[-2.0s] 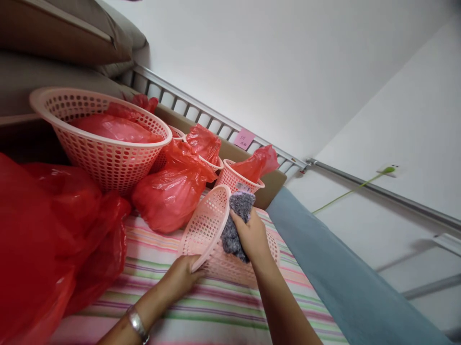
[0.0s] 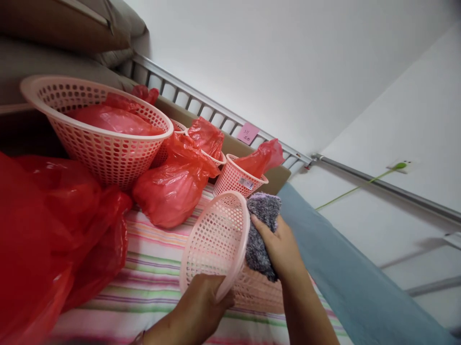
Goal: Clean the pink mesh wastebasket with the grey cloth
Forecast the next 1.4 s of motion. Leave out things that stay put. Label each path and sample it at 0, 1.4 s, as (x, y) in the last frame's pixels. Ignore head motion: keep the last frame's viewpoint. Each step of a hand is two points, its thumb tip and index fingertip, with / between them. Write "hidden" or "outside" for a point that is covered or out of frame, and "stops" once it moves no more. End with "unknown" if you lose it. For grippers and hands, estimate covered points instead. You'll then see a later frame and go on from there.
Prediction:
pink mesh wastebasket: (229, 255) (227, 243)
grey fluffy cloth: (261, 234) (243, 260)
left hand: (229, 296)/(220, 304) (225, 281)/(232, 280)
right hand: (255, 213)/(255, 207) (238, 248)/(242, 239)

